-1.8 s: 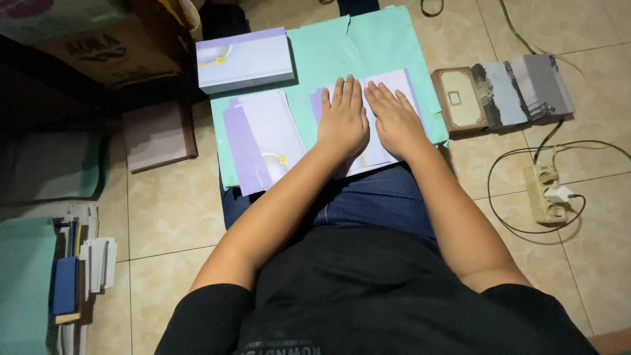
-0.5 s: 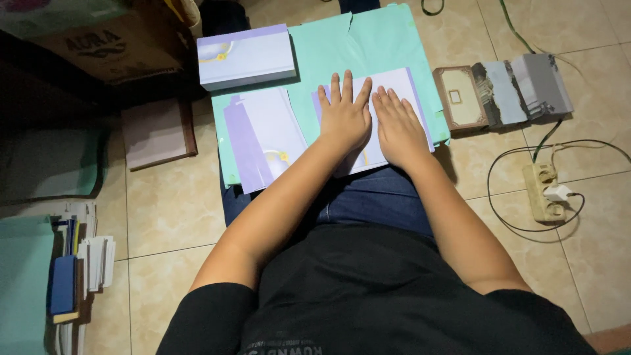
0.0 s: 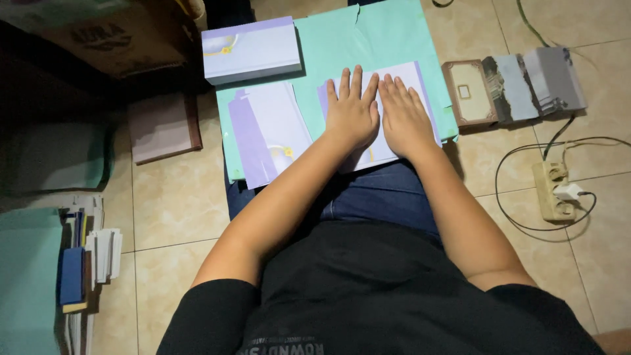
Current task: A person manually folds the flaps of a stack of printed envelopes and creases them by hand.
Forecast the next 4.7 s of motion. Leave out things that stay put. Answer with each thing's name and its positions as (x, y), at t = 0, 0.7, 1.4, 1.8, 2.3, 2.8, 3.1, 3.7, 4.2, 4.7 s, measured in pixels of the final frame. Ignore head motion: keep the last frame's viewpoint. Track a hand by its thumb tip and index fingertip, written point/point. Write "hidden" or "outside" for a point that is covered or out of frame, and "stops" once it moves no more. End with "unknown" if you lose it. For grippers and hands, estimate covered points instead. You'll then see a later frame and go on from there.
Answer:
lavender printed envelope: (359, 123) (362, 122) (360, 124) (361, 118) (361, 123) (361, 122) (350, 125) (274, 135) stops
lavender printed envelope: hidden hidden hidden hidden hidden hidden (355, 143) (355, 143) (378, 109) (369, 107)
left hand: (373, 103)/(375, 77) (376, 112)/(366, 83) (371, 100)/(369, 72) (380, 122)/(374, 92) (385, 148)/(378, 116) (382, 179)/(391, 138) (348, 155)/(366, 127) (336, 161)/(332, 142) (385, 132)/(385, 103) (361, 108)/(366, 87)
right hand: (388, 109)/(381, 83) (386, 103)/(380, 78) (388, 126)/(385, 98) (386, 99)/(381, 74) (386, 106)/(378, 81) (390, 97)/(384, 79) (391, 99)/(387, 84) (401, 135)/(436, 114) (402, 136)/(435, 111) (393, 146)/(381, 127)

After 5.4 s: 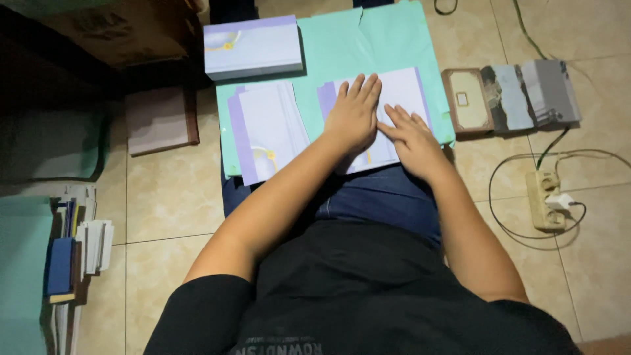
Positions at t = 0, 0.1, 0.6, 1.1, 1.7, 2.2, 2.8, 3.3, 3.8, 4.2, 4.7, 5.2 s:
left hand: (372, 107)/(378, 82) (371, 106)/(377, 82) (370, 104)/(373, 79) (371, 105)/(373, 78) (373, 104)/(378, 80) (371, 102)/(373, 77) (369, 103)/(370, 77) (370, 103)/(374, 79) (371, 103)/(374, 80) (392, 154)/(384, 119) (392, 160)/(399, 130) (381, 168)/(388, 145)
right hand: (399, 137)/(377, 124) (395, 134)/(379, 112) (388, 119)/(382, 94) (390, 115)/(383, 90) (390, 120)/(383, 95) (390, 112)/(383, 89) (392, 124)/(384, 100) (391, 128)/(384, 103) (392, 127)/(384, 103) (386, 98)/(380, 73) (392, 101)/(381, 75) (393, 93)/(392, 75)

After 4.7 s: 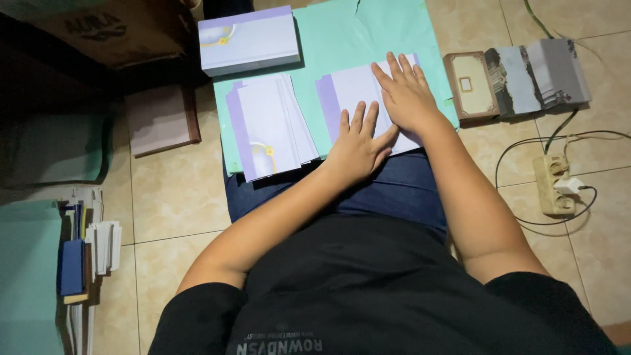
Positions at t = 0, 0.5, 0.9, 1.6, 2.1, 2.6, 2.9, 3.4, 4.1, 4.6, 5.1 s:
lavender printed envelope: (360, 112) (362, 115) (334, 119) (276, 129) stops
lavender printed envelope: hidden hidden (385, 114) (381, 111) (386, 103) (384, 104) (362, 114) (358, 116) stops
left hand: (389, 150)/(395, 119) (377, 159)/(384, 135) (328, 156)/(348, 130) (393, 133)/(395, 103) (388, 100)/(384, 93) (389, 103)/(381, 92) (362, 103)/(334, 60) (373, 105)/(376, 79) (369, 94)/(365, 67) stops
right hand: (387, 91)/(376, 65) (388, 83)/(387, 65) (400, 88)/(399, 84) (410, 122)/(437, 104) (399, 128)/(394, 104) (368, 160)/(371, 132) (382, 132)/(379, 107) (390, 135)/(378, 110) (391, 115)/(380, 90) (394, 124)/(376, 100) (394, 122)/(382, 96)

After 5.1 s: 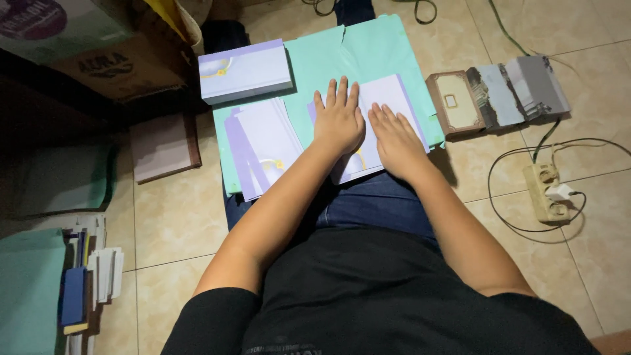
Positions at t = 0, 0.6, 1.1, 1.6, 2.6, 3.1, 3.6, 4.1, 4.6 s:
left hand: (357, 110)/(355, 86) (356, 110)/(354, 86) (356, 111)/(355, 85) (357, 113)/(352, 88) (375, 146)/(362, 115) (376, 146)/(360, 115) (376, 147)/(361, 115) (376, 146)/(362, 115) (377, 147)/(368, 117)
right hand: (383, 136)/(370, 111) (380, 126)/(365, 105) (372, 110)/(361, 88) (380, 128)/(369, 105) (377, 117)/(363, 96) (373, 105)/(351, 85) (383, 132)/(369, 109) (375, 107)/(363, 87) (374, 105)/(363, 85)

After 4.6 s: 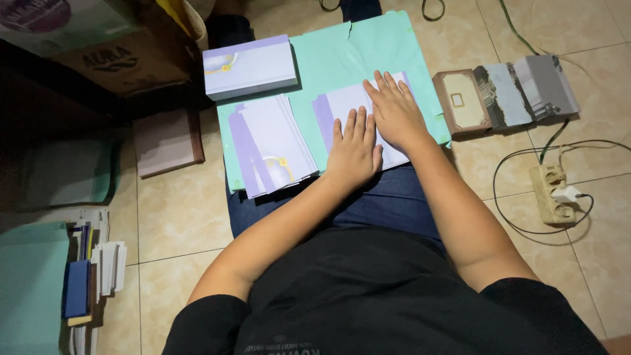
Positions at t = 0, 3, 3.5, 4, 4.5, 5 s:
lavender printed envelope: (352, 129) (264, 147) stops
right hand: (377, 104)/(366, 84) (370, 102)/(372, 82) (374, 96)/(377, 79) (383, 100)/(387, 90) (405, 127)/(420, 108) (386, 140)/(391, 109)

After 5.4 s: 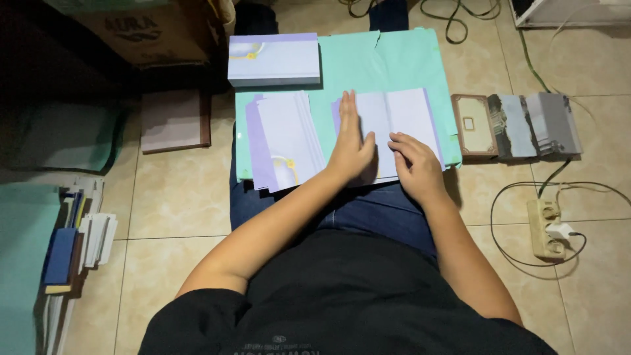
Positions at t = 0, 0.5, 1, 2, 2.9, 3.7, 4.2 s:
lavender printed envelope: (371, 138) (368, 139) (371, 138) (370, 137) (372, 135) (369, 134) (340, 138)
left hand: (371, 133)/(353, 91) (382, 121)/(386, 98) (382, 119)/(378, 91) (381, 121)/(383, 94) (379, 113)/(374, 87) (392, 164)/(398, 133) (327, 165)/(347, 140)
right hand: (397, 153)/(388, 145) (400, 145)/(390, 120) (401, 165)/(394, 136) (397, 123)/(394, 99) (405, 153)/(390, 127) (401, 158)/(398, 135) (407, 149)/(406, 136)

